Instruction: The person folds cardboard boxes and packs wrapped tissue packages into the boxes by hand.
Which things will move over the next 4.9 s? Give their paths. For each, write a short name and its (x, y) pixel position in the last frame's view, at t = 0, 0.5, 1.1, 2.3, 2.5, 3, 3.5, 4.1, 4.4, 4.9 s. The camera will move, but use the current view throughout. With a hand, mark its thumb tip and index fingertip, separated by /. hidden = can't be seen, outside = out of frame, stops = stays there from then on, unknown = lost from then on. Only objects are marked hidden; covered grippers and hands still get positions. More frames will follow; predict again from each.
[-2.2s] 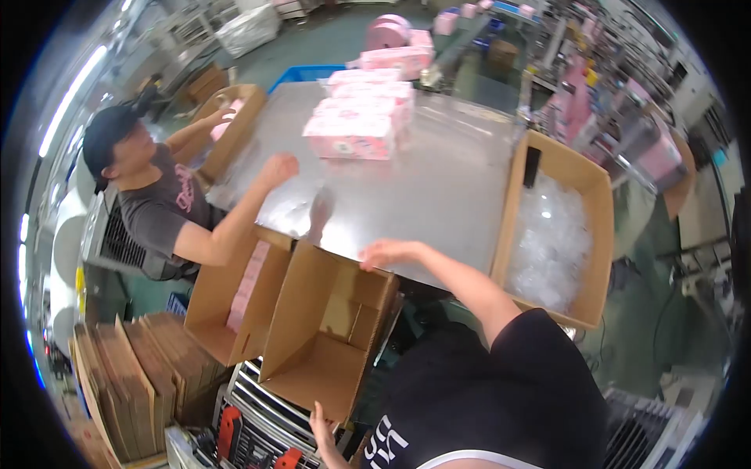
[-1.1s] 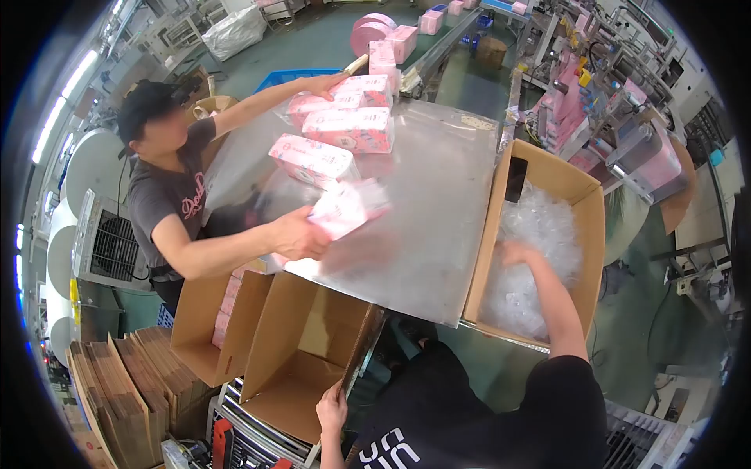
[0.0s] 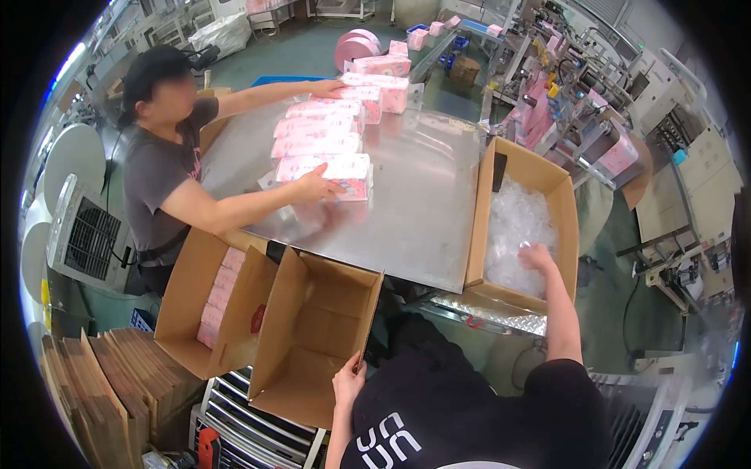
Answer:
row of pink tissue packs: (378, 84) (378, 84) (378, 84) (327, 91) (318, 88) (320, 115) (317, 116) (311, 126) (310, 126) (358, 163)
small clear plastic piece: (524, 249) (505, 257) (445, 228) hidden hidden hidden hidden hidden hidden hidden
left hand: (365, 364)/(357, 354) (363, 349)/(357, 341) (368, 296)/(366, 284) (318, 250)/(300, 256) (317, 191)/(284, 194) (296, 180)/(267, 171) (308, 163)/(272, 169) (286, 154)/(259, 151) (281, 155)/(253, 153) (337, 201)/(297, 190)
right hand: (519, 248)/(519, 247) (505, 257)/(505, 254) (450, 224)/(449, 216) (355, 150)/(365, 118) (334, 158)/(337, 132) (359, 138)/(341, 128) (350, 105)/(349, 94) (370, 102)/(366, 79) (329, 137)/(336, 110) (416, 160)/(427, 134)

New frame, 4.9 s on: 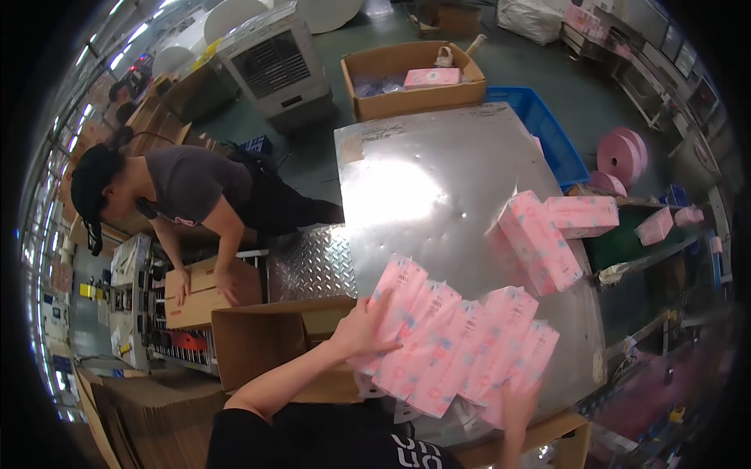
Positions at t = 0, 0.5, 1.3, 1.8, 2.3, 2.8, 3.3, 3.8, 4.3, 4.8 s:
row of pink tissue packs: (452, 346) (424, 354) (285, 324) (285, 371) (302, 334) (307, 356) (312, 347) stops
row of pink tissue packs: (549, 234) (549, 234) (549, 234) (549, 234) (549, 234) (549, 234) (548, 236) (558, 257) (544, 257) (495, 289)
left hand: (397, 345)/(389, 289) (363, 340)/(373, 324) (219, 350)/(230, 326) (256, 390)/(259, 365) (282, 327)/(276, 316) (291, 334)/(289, 324) (321, 356)/(322, 347) (511, 272)/(539, 246) (413, 282)/(402, 238) (415, 249)/(400, 208)
right hand: (506, 382)/(549, 372) (496, 359)/(535, 338) (406, 383)/(411, 350) (329, 402)/(320, 368) (337, 333)/(337, 311) (334, 345)/(336, 336) (563, 267)/(588, 265) (567, 328)/(570, 328) (594, 199)/(601, 204) (531, 232)/(539, 246)

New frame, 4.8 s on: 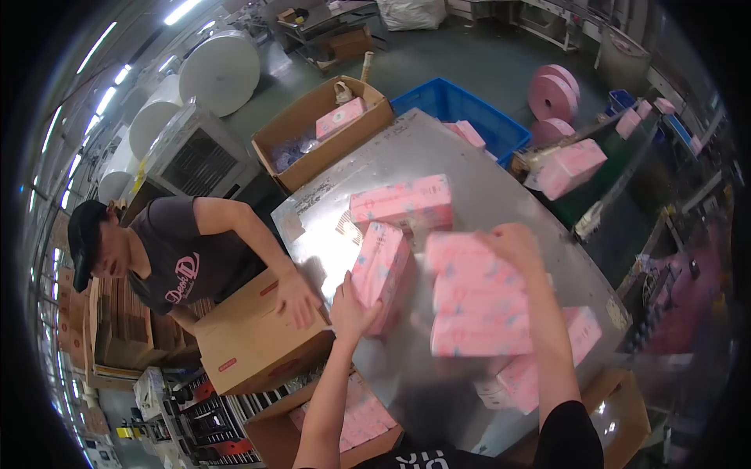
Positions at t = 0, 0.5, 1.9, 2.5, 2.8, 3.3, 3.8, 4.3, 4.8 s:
brown cardboard box: (323, 424) (323, 424) (323, 424) (323, 424) (323, 424) (310, 438) (282, 435) (239, 437) (228, 438)
row of pink tissue packs: (475, 299) (478, 381) (288, 441) outside (300, 444) (281, 453) (241, 452) (182, 457) (182, 457)
left hand: (377, 304)/(346, 274) (398, 405)/(379, 361) (256, 468)/(254, 444) outside/(283, 468) (274, 435)/(271, 414) (288, 461)/(278, 450) (244, 448)/(243, 436) (248, 442)/(233, 423) (213, 412)/(211, 409)
right hand: (479, 237)/(497, 243) (538, 383)/(580, 356) (423, 429)/(416, 410) (365, 468)/(332, 448) (330, 409)/(311, 390) (325, 428)/(315, 412) (278, 436)/(284, 418) outside/(258, 451) (267, 445)/(248, 415)

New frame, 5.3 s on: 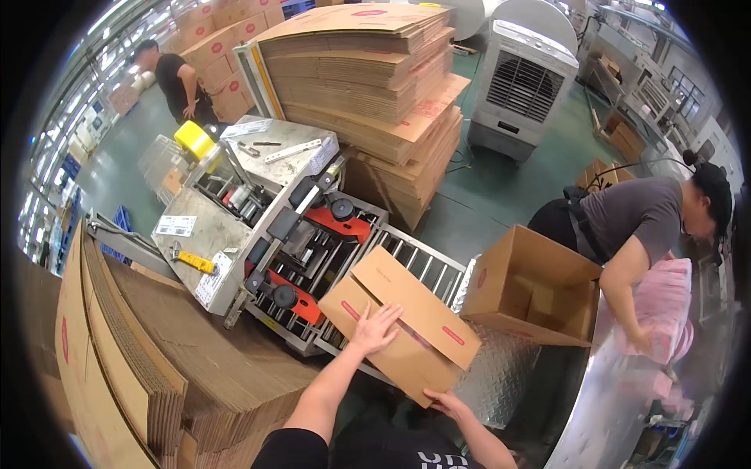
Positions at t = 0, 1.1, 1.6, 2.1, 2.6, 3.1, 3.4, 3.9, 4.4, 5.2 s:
brown cardboard box: (399, 325) (375, 339) (375, 339) (375, 339) hidden hidden hidden hidden hidden hidden
brown cardboard box: (80, 352) (102, 361) (92, 354) outside (481, 417) (509, 420) (526, 429) (521, 422) (540, 432) (468, 400)
left hand: (395, 328)/(398, 308) outside (154, 461)/(141, 444) unknown
right hand: (424, 389)/(429, 381) (467, 440)/(465, 425) outside/(495, 464) outside (564, 463)/(572, 454) (567, 439)/(591, 434) (575, 458)/(599, 432) outside/(542, 456) (545, 446)/(580, 426) (523, 465)/(522, 444)

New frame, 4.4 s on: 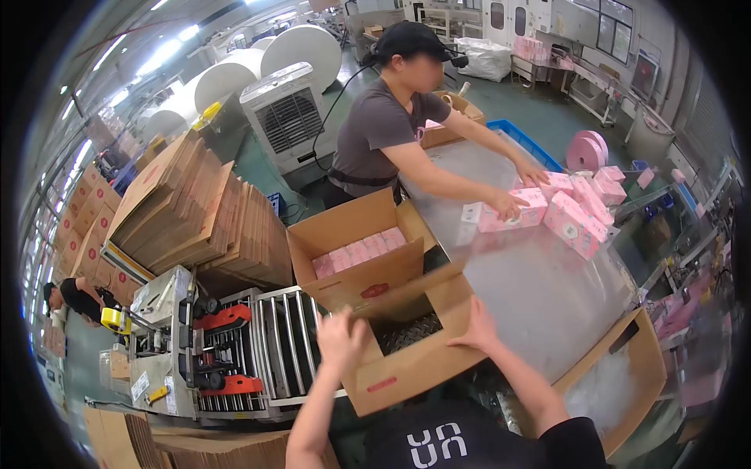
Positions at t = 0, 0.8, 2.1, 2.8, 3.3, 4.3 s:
brown cardboard box: (405, 338) (314, 354) (403, 333) stops
left hand: (360, 325)/(346, 310) (247, 378)/(244, 370) (357, 358)/(333, 344) outside (223, 442)/(275, 466) (439, 298)/(451, 297)
right hand: (448, 344)/(468, 302) (376, 372)/(368, 356) (577, 340)/(585, 329) (557, 394)/(564, 394) (563, 405)/(569, 405) (487, 303)/(490, 297)

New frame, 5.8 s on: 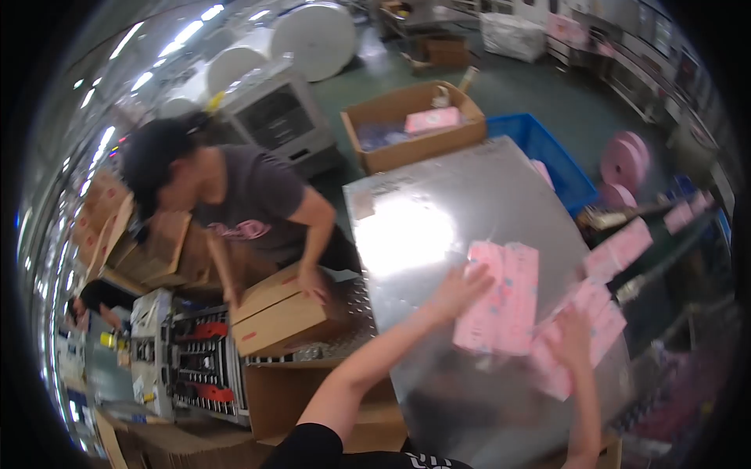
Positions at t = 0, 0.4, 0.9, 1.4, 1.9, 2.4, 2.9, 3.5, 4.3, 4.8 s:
row of pink tissue packs: (534, 311) (524, 346) (498, 341) (502, 390) (464, 398) (304, 397) (326, 421) (339, 397) (345, 403) (345, 403)
pink tissue pack: hidden hidden hidden (561, 262) (561, 262) (561, 262) (561, 262) (561, 262) (496, 289) (408, 321)
pink tissue pack: hidden hidden hidden (617, 236) (617, 236) (617, 236) (617, 236) (617, 236) (617, 236) (504, 306)
left hand: (467, 303)/(489, 279) (449, 351)/(478, 328) (425, 313)/(406, 289) (439, 372)/(433, 360) (369, 400)/(385, 381) (242, 421)/(248, 403) (305, 451)/(299, 421) (318, 377)/(309, 374) (345, 405)/(347, 395) (418, 352)/(428, 308)
right hand: (548, 336)/(558, 318) (573, 300)/(571, 264) (492, 368)/(476, 347) (576, 411)/(564, 408) (558, 415)/(554, 406) (382, 442)/(385, 410) (362, 450)/(350, 420) (366, 376)/(369, 370) (511, 326)/(510, 299) (514, 338)/(505, 306)

